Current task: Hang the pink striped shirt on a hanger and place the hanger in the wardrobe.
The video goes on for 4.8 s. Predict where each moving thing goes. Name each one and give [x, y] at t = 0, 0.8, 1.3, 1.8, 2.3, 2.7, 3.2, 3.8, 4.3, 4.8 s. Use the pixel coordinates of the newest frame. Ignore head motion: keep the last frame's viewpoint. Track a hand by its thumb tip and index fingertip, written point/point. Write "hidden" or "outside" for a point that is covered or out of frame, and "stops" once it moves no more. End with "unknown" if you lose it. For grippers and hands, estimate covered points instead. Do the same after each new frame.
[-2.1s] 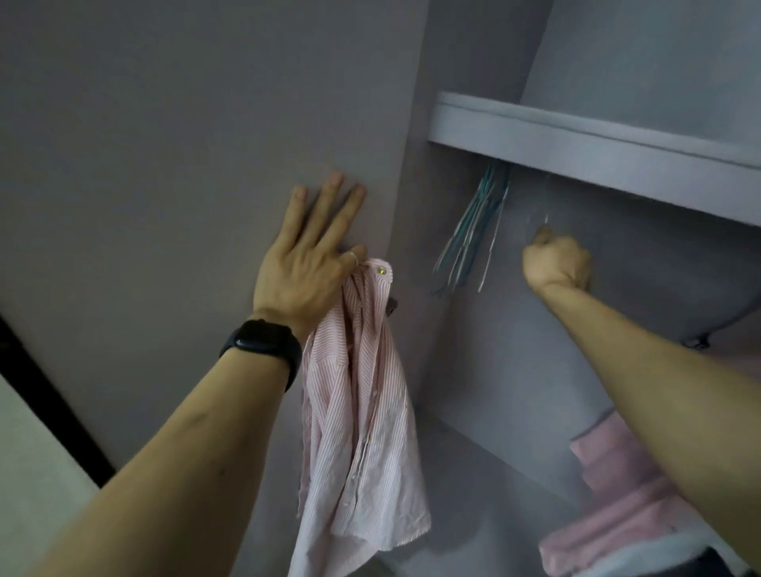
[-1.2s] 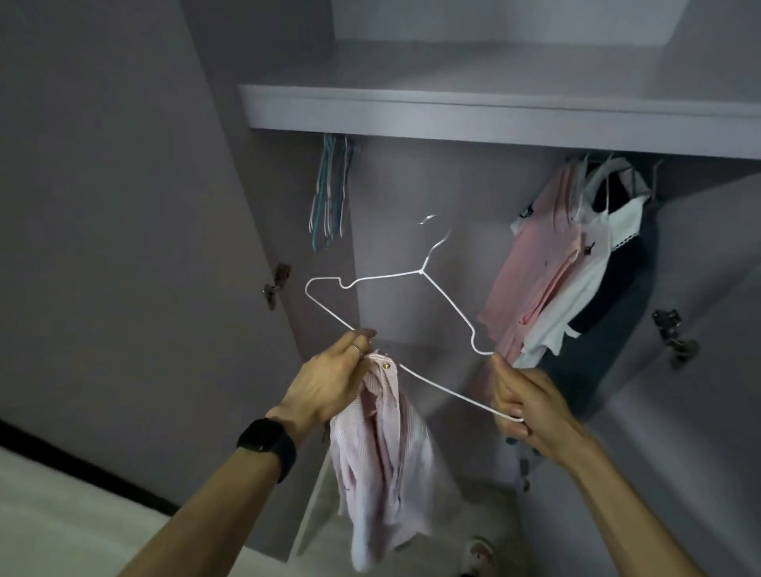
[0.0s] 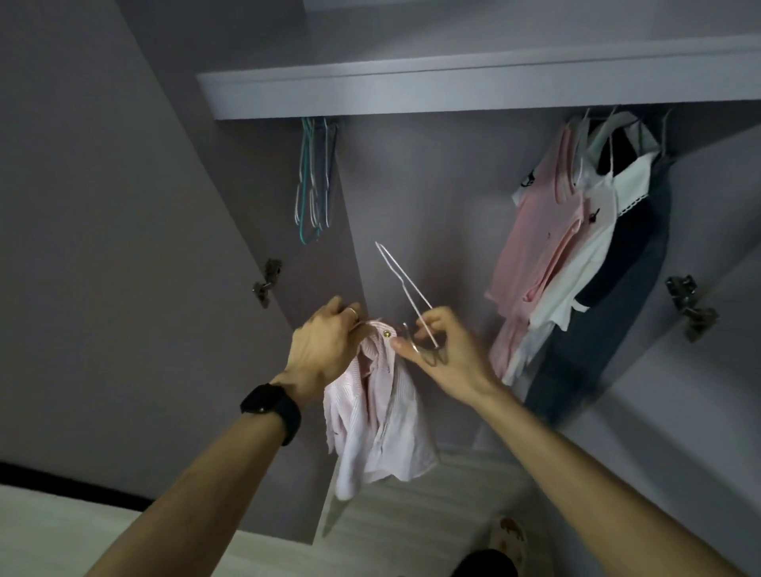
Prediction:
pink striped shirt: [378, 410] [428, 367] [391, 369] [392, 379] [371, 377] [358, 374] [356, 335] [415, 330] [393, 330] [366, 352]
white wire hanger: [410, 303] [543, 303] [475, 376] [438, 338] [420, 330] [378, 320] [362, 254] [413, 232] [418, 241] [374, 274]
left hand: [372, 324]/[361, 323] [325, 268]/[324, 285] [406, 269]/[404, 272] [419, 313]/[420, 305] [386, 286]/[412, 286] [340, 270]/[375, 264] [305, 248]/[336, 219] [375, 214]/[381, 187] [355, 229]/[352, 221] [373, 257]/[384, 250]
right hand: [393, 344]/[419, 334] [534, 272]/[536, 273] [484, 358]/[480, 379] [429, 304]/[421, 317] [447, 323]/[426, 324] [385, 341]/[395, 359] [488, 239]/[489, 234] [457, 234]/[463, 245] [462, 236]/[488, 253] [404, 267]/[407, 264]

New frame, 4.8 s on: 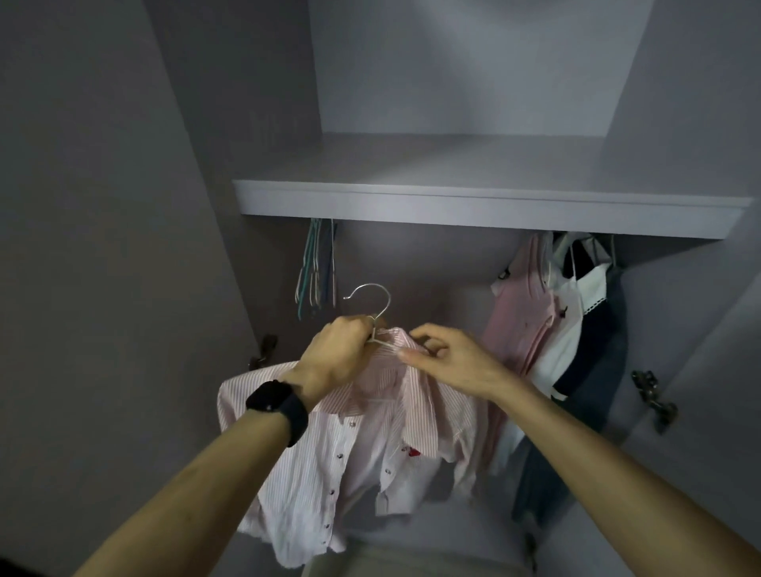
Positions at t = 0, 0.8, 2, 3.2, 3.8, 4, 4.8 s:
pink striped shirt: [363, 434] [362, 446] [389, 436] [378, 430] [429, 438] [445, 443] [465, 363]
white wire hanger: [375, 357] [354, 344] [363, 338] [384, 341] [425, 355] [444, 349] [496, 262]
left hand: [374, 342]/[384, 335] [368, 338]/[360, 326] [377, 323]/[359, 322] [399, 325]/[382, 314] [363, 352]/[371, 340] [378, 342]/[384, 313] [424, 219]/[415, 179]
right hand: [402, 353]/[405, 350] [420, 335]/[415, 319] [458, 329]/[452, 325] [420, 350]/[414, 329] [461, 352]/[468, 356] [474, 355]/[485, 367] [490, 273]/[495, 281]

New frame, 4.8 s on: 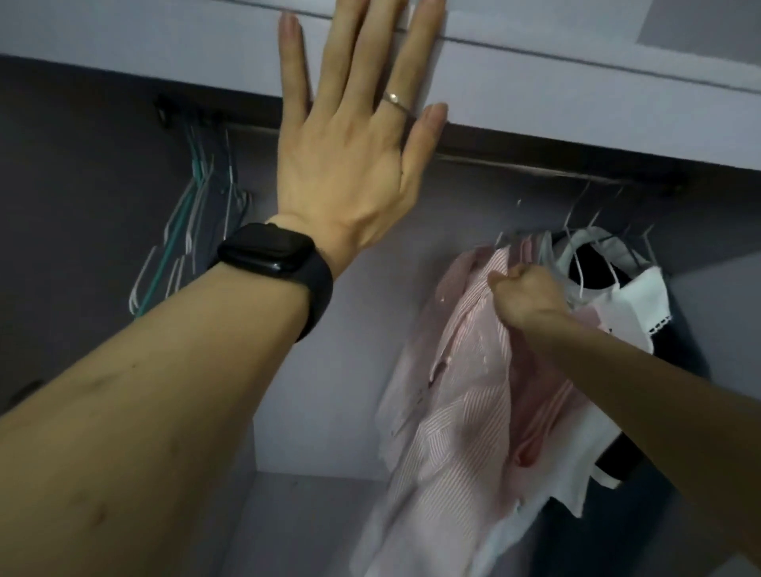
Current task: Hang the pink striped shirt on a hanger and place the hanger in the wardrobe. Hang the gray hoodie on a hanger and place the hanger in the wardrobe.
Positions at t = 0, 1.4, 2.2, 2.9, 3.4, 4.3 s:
pink striped shirt: [446, 422] [412, 429] stops
left hand: [428, 100]/outside [460, 117]/[416, 19] unknown
right hand: [494, 272]/[497, 287] [657, 316]/[642, 298] unknown

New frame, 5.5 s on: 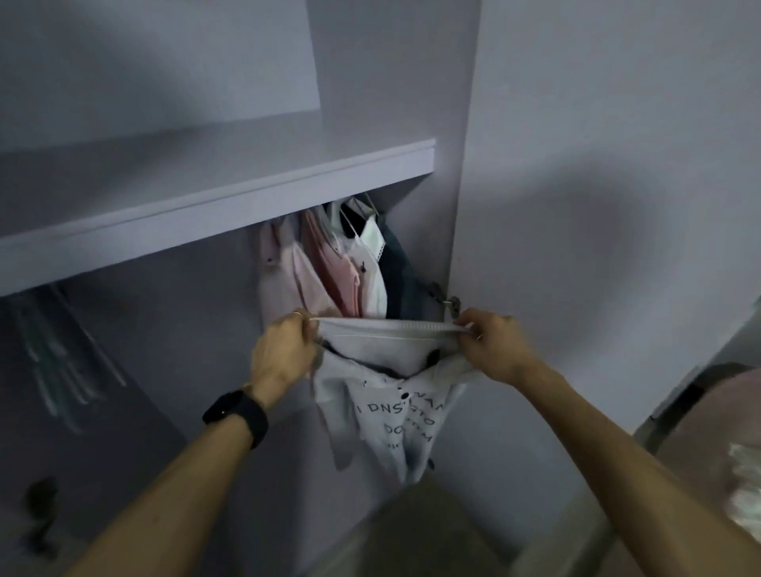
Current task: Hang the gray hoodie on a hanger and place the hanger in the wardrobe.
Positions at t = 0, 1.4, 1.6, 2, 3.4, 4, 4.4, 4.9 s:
gray hoodie with lettering: [392, 393] [321, 511] [316, 500] [270, 531] outside outside [314, 552] [350, 534]
white wire hanger: hidden hidden hidden hidden [85, 315] [225, 385] [247, 442] [317, 422]
left hand: [308, 324]/[310, 327] [198, 496]/[182, 530] [234, 439]/[227, 436] [206, 440]/[188, 476] outside [92, 522]/[88, 499] [262, 494]/[252, 488] [292, 471]/[305, 464]
right hand: [462, 333]/[455, 330] [348, 398]/[335, 389] [301, 413]/[288, 409] [215, 426]/[209, 420] [95, 327]/[121, 333] [281, 385]/[318, 397] [339, 433]/[383, 438] [329, 375]/[321, 402]

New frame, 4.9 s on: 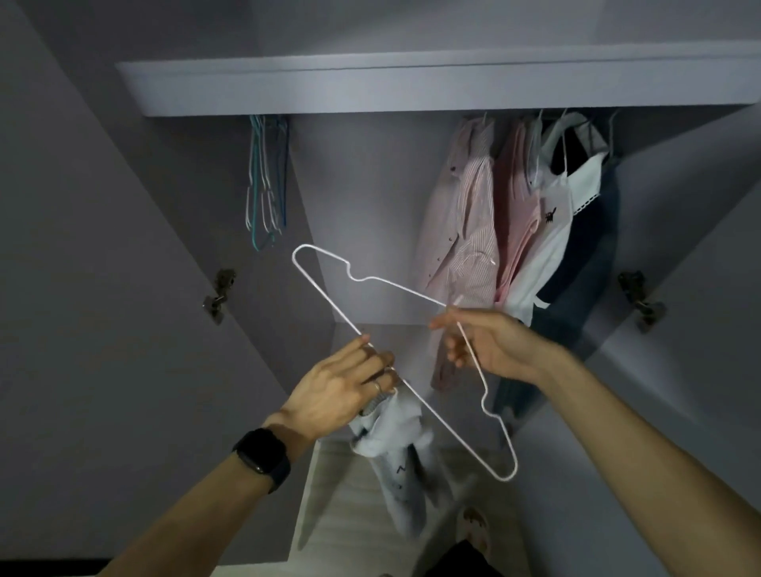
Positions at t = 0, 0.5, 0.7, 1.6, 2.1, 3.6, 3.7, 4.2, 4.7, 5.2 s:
gray hoodie with lettering: [398, 452] [363, 428] [373, 409] [428, 377] [356, 356] [364, 371] [359, 379] [360, 401] [389, 372] [413, 322]
white wire hanger: [416, 345] [379, 333] [414, 355] [505, 357] [505, 283] [385, 302] [371, 304] [371, 314] [371, 285] [390, 204]
left hand: [375, 370]/[389, 373] [382, 335]/[377, 343] [337, 332]/[325, 337] [359, 335]/[366, 345] [392, 243]/[386, 253] [383, 285]/[377, 292] [392, 288]/[385, 292] [385, 290]/[376, 307] [376, 260]/[362, 258] [300, 107]/[270, 8]
right hand: [449, 309]/[430, 330] [363, 369]/[379, 349] [392, 339]/[397, 336] [480, 314]/[486, 327] [542, 263]/[525, 279] [444, 310]/[451, 322] [435, 317]/[438, 324] [432, 321]/[426, 280] [427, 295]/[429, 294] [406, 230]/[411, 233]

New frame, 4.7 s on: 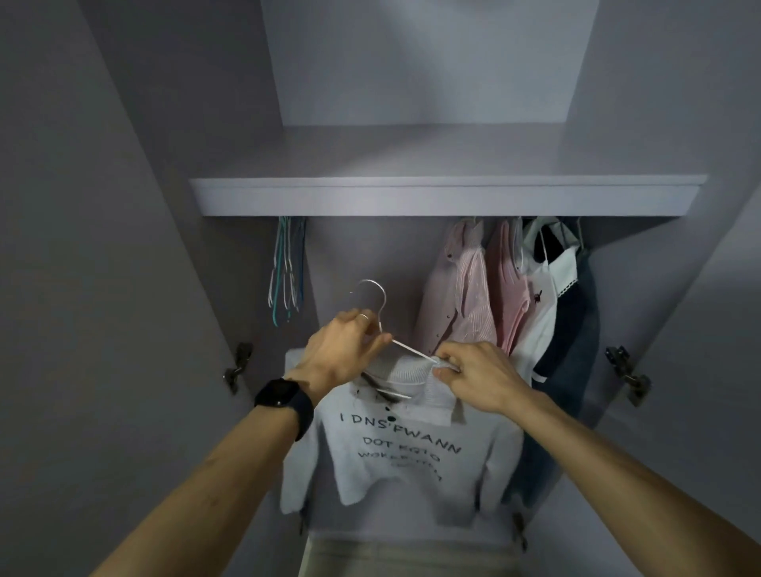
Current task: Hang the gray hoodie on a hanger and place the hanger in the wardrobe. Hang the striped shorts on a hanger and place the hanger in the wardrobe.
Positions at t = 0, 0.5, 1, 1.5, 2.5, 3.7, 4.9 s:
gray hoodie with lettering: [402, 440] [422, 391] [400, 356] [420, 327] [456, 323] [486, 322] hidden
white wire hanger: [386, 355] [401, 285] [422, 269] [441, 244] [486, 242] [501, 232] hidden
left hand: [391, 333]/[378, 331] [334, 212]/[319, 148] [357, 194]/[339, 156] [358, 193]/[337, 153] [361, 193]/[338, 158] [570, 481]/[575, 441] unknown
right hand: [436, 364]/[438, 363] [415, 307]/[420, 309] [422, 289]/[427, 296] [435, 258]/[439, 261] [469, 277]/[492, 266] [616, 512]/[617, 504] unknown

